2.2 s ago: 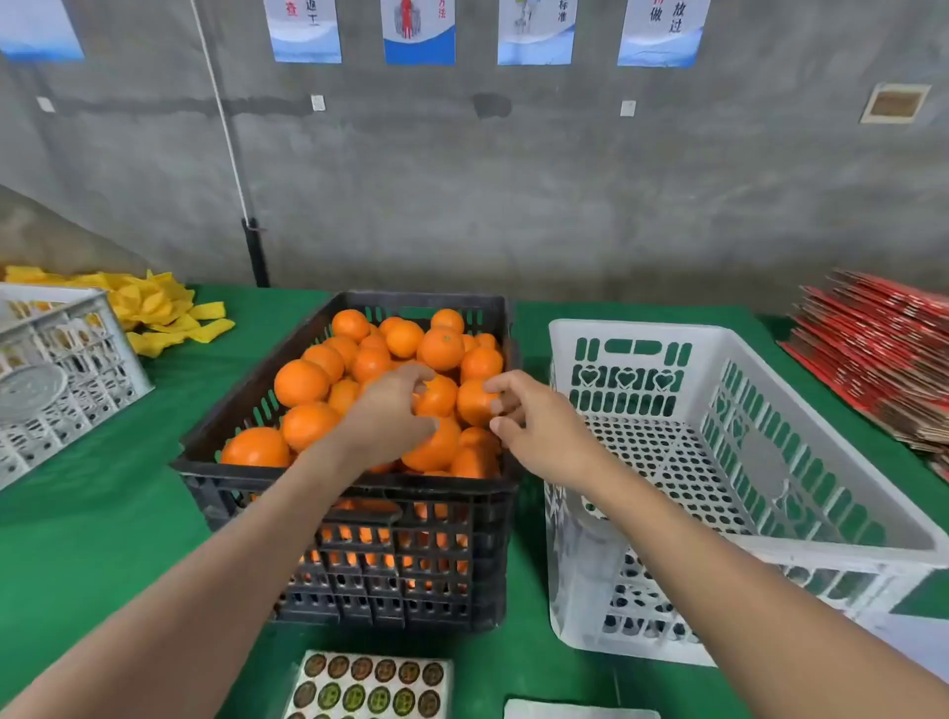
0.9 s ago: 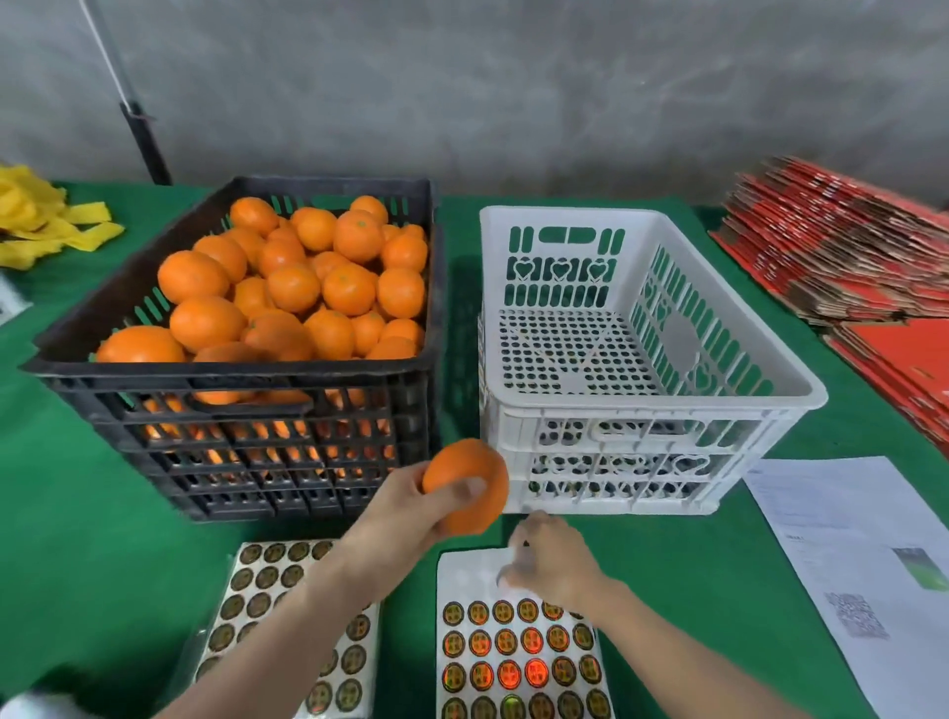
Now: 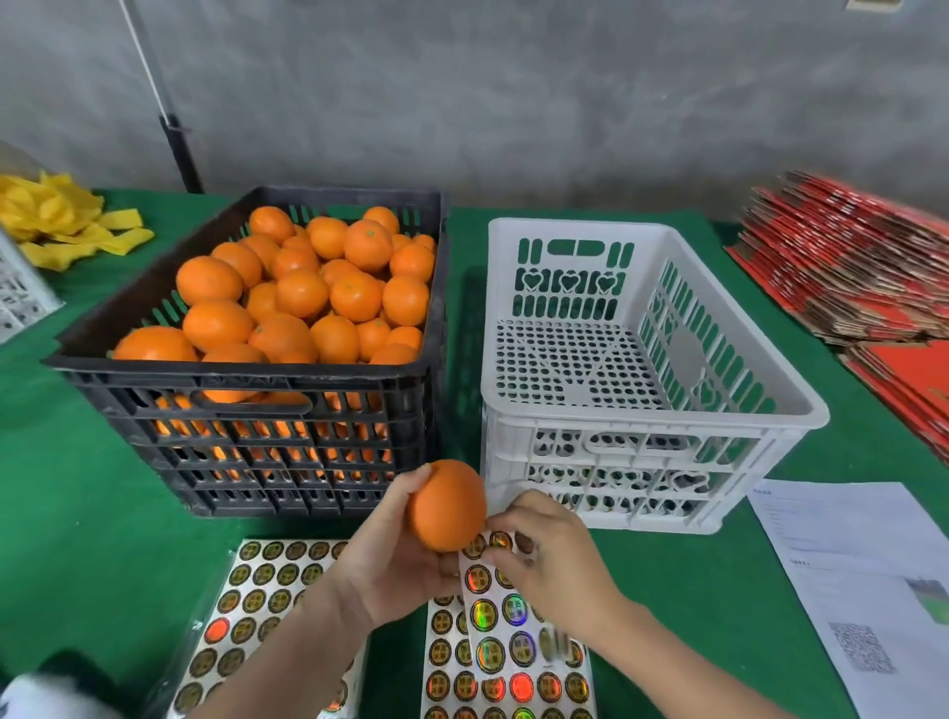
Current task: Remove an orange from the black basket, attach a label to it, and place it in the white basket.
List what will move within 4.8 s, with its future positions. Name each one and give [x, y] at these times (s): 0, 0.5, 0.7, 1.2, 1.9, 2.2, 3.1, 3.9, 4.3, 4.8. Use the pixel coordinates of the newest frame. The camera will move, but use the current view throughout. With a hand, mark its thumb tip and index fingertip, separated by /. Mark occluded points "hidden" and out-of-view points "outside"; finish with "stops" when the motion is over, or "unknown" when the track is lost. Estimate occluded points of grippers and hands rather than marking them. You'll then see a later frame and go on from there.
orange: [446, 506] [460, 508] [455, 501] [468, 517] [467, 511] [465, 504] [512, 383] stops
sheet of round labels: [507, 596] [512, 606] [511, 604] [506, 595] [515, 610] [495, 624] [460, 497] [489, 537] [502, 555] [489, 588]
round gold label: hidden [485, 556] [482, 553] [490, 498] [477, 503] [476, 495] hidden hidden hidden hidden
round gold label: hidden hidden hidden hidden hidden hidden hidden [483, 495] [484, 462] [477, 406]
left hand: [441, 472]/[479, 507] [453, 473]/[496, 519] [448, 463]/[493, 521] [464, 520]/[501, 510] [475, 489]/[518, 497] [463, 468]/[516, 491] [469, 462]/[479, 434] [472, 471]/[486, 468] [468, 486]/[489, 471] [365, 353]/[364, 389]
right hand: [479, 549]/[476, 525] [489, 550]/[487, 549] [489, 543]/[486, 546] [489, 493]/[486, 503] [470, 499]/[503, 452] [427, 563]/[446, 441] [538, 383]/[527, 356] [480, 499]/[479, 483] [490, 469]/[488, 459] [477, 520]/[453, 466]

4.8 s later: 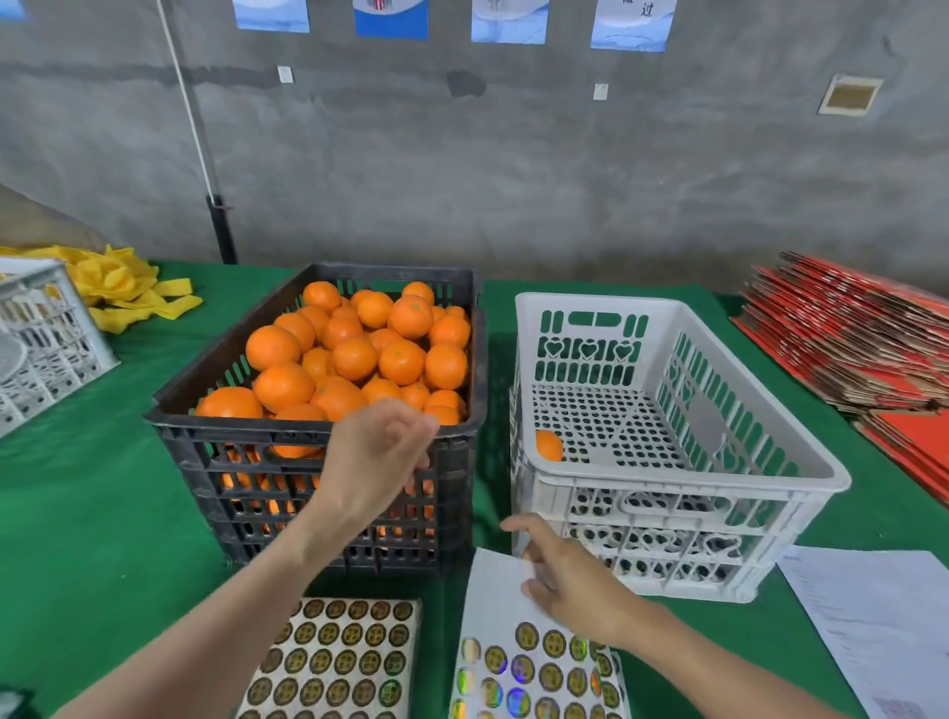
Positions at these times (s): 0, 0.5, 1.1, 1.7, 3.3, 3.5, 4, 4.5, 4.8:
orange: [338, 399] [337, 401] [443, 347] [479, 347] [686, 280] [632, 402] [606, 501] stops
orange: hidden hidden hidden hidden hidden hidden hidden [393, 348] [459, 398]
sheet of round labels: [534, 645] [531, 630] [531, 630] [531, 630] [531, 630] [531, 630] [531, 630] [533, 648] [536, 675]
round gold label: [527, 462] [519, 419] [511, 369] [522, 385] [587, 334] hidden hidden hidden hidden
left hand: [429, 414]/[429, 445] [332, 418]/[342, 393] [439, 407]/[448, 320] [462, 367]/[479, 334] [491, 321]/[485, 309] [399, 314]/[411, 306] unknown
right hand: [519, 575]/[496, 521] [532, 453]/[526, 423] [514, 378]/[511, 373] [519, 382]/[518, 387] [548, 363]/[566, 308] [610, 449]/[597, 405] [582, 388]/[581, 365] [518, 597]/[522, 595] [519, 587]/[500, 567]

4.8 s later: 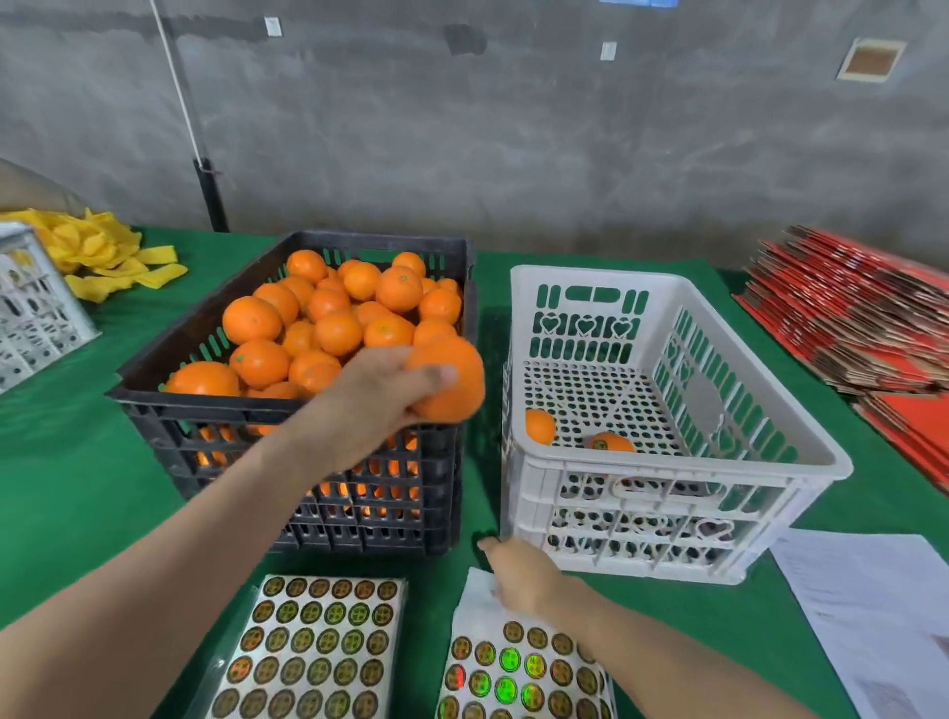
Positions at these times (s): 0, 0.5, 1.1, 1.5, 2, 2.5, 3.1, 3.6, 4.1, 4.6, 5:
orange: [443, 378] [481, 567] [454, 519] [458, 519] [490, 560] [486, 513] [495, 517] [499, 515] [606, 367] [643, 468] [644, 488]
sheet of round labels: [522, 655] [494, 630] [478, 602] [472, 609] [489, 621] [492, 604] [484, 611] [485, 613] [498, 532] [485, 439] [494, 466]
round gold label: hidden hidden [503, 550] [499, 556] [519, 518] [540, 475] [515, 512] [517, 512] [616, 364] hidden hidden
left hand: [458, 376]/[457, 360] [507, 561]/[513, 544] [462, 481]/[482, 509] [455, 481]/[482, 519] [510, 572]/[507, 557] [494, 500]/[497, 514] [494, 492]/[513, 508] [516, 496]/[520, 523] [515, 465]/[523, 461] [498, 418]/[509, 395] [473, 437]/[518, 426]
right hand: [507, 568]/[489, 547] [506, 525]/[491, 504] [504, 550]/[511, 548] [504, 553]/[499, 551] [476, 598]/[500, 454] [533, 503]/[540, 477] [508, 496]/[515, 512] [503, 505]/[515, 481] [564, 390]/[592, 336] [635, 454]/[627, 439] [571, 384]/[560, 384]

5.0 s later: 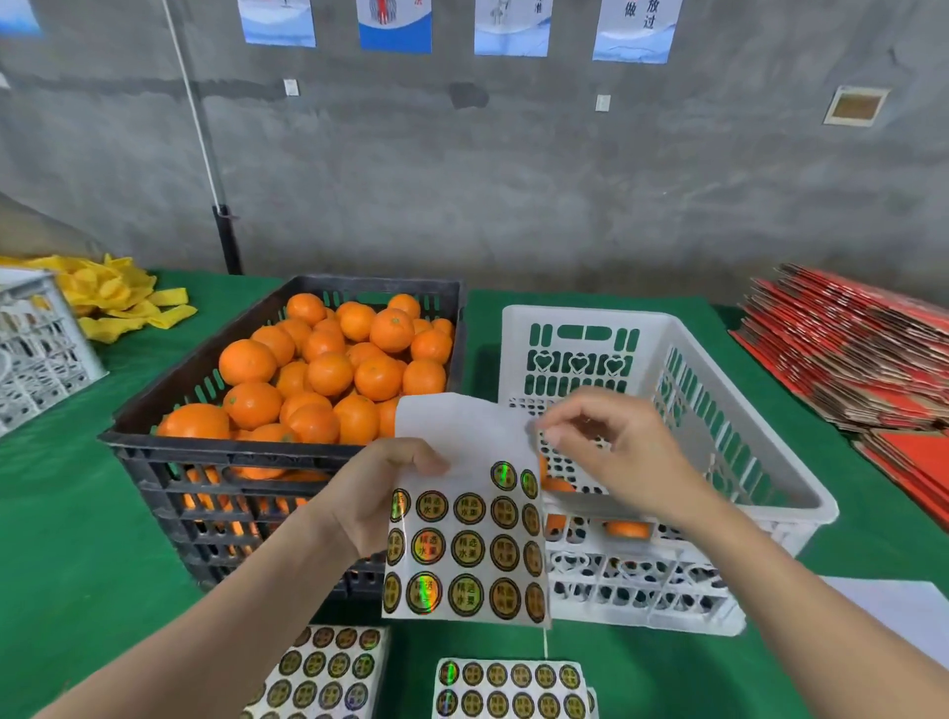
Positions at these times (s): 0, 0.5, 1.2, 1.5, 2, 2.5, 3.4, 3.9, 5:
orange: [268, 446] [268, 446] [268, 446] [268, 446] [268, 446] [262, 448] [446, 448] [455, 446] [450, 420]
sheet of round labels: [467, 511] [474, 525] [459, 557] [475, 558] [484, 636] [509, 670] stops
round gold label: [504, 476] [510, 497] [505, 532] [508, 542] [494, 470] [483, 522] [525, 428] [532, 433] [514, 446]
left hand: [446, 482]/[494, 470] [458, 484]/[494, 499] [446, 508]/[482, 531] [447, 505]/[486, 525] [466, 569]/[478, 599] [300, 446]/[280, 433] [485, 470]/[505, 413] [491, 437]/[507, 387] [511, 457]/[522, 392]
right hand: [542, 429]/[531, 429] [502, 504]/[506, 483] [508, 531]/[505, 511] [515, 536]/[510, 530] [499, 548]/[492, 466] [501, 588]/[483, 512] [526, 423]/[515, 433] [533, 428]/[523, 437] [507, 437]/[520, 442]

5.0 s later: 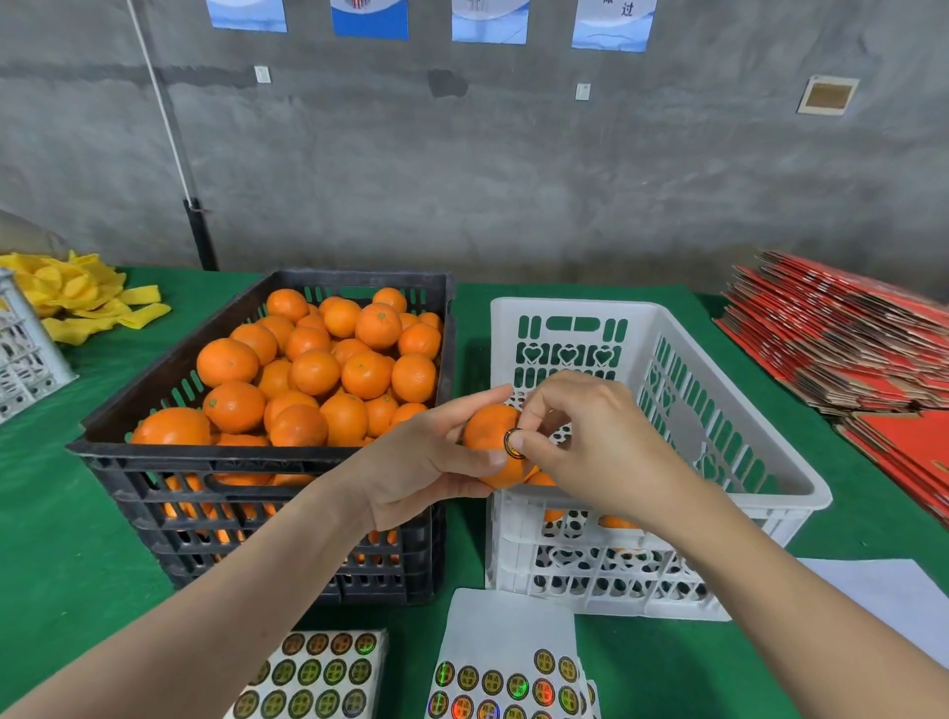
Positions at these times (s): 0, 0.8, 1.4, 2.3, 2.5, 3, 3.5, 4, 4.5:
orange: hidden [592, 414] [608, 425] stops
orange: [298, 427] [301, 427] [302, 427] [446, 549] [437, 627] [455, 615] [446, 590] [447, 583] [462, 612]
sheet of round labels: [509, 667] [509, 667] [509, 667] [500, 706] [502, 711] [510, 694] [487, 684] [487, 678] [472, 707]
round gold label: [513, 443] [579, 424] hidden hidden hidden hidden hidden hidden hidden
round gold label: hidden hidden hidden hidden hidden hidden [461, 659] [470, 586] [481, 512]
left hand: [511, 455]/[519, 387] [378, 368]/[391, 347] [315, 450]/[318, 403] [452, 545]/[450, 547] [447, 631]/[449, 602] [465, 604]/[480, 589] [444, 550]/[476, 585] [448, 544]/[473, 594] [457, 578]/[490, 595]
right hand: [505, 434]/[519, 439] [580, 438]/[569, 412] [567, 435]/[565, 410] [479, 602]/[469, 605] [472, 598]/[458, 601] [496, 579]/[488, 584] [455, 649]/[450, 624] [461, 645]/[455, 644] [452, 648]/[476, 505]

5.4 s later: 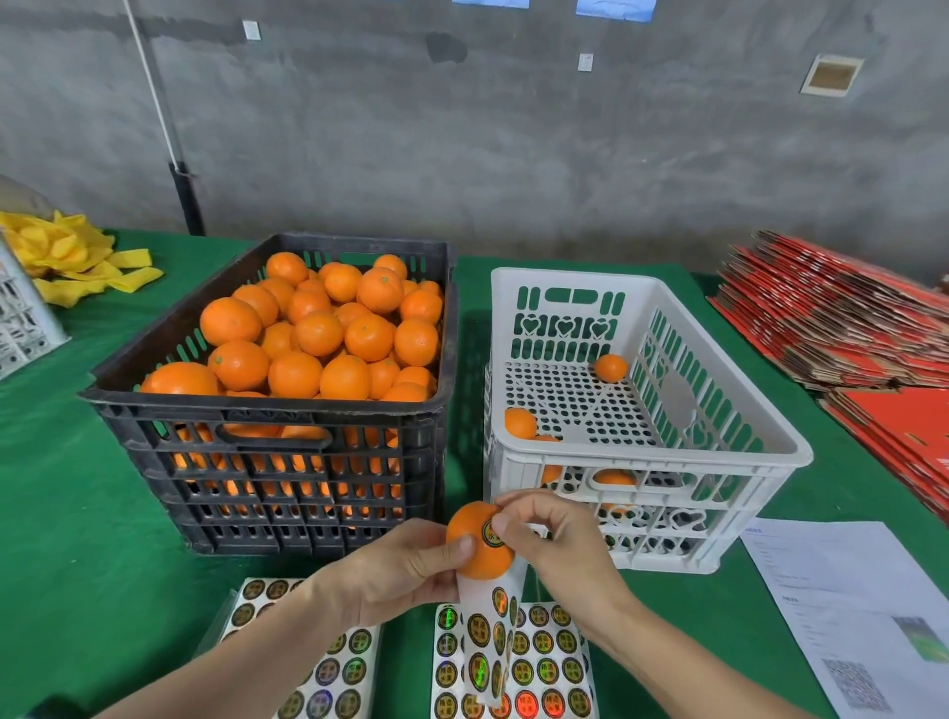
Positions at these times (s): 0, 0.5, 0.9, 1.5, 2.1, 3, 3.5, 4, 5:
orange: [480, 540] [490, 528] [506, 506] [614, 436] [539, 360] stops
sheet of round labels: [489, 623] [501, 626] [494, 615] [476, 468] [469, 450] [481, 545] [461, 573] [441, 576] [469, 614]
round gold label: [492, 531] [503, 518] [513, 510] hidden hidden hidden hidden hidden hidden
round gold label: hidden hidden hidden hidden [536, 418] [519, 467] [500, 502] [507, 373] [508, 462]
left hand: [487, 550]/[502, 560] [496, 543]/[514, 546] [496, 509]/[520, 534] [481, 444]/[499, 438] [455, 442]/[491, 426] [518, 432]/[534, 430] [483, 458]/[499, 465] [482, 491]/[499, 490] [417, 395]/[423, 385]
right hand: [488, 519]/[486, 534] [489, 511]/[501, 482] [479, 546]/[483, 466] [619, 444]/[600, 429] [531, 448]/[508, 374] [524, 459]/[515, 441] [502, 494]/[496, 479] [508, 475]/[503, 384] [527, 510]/[506, 464]

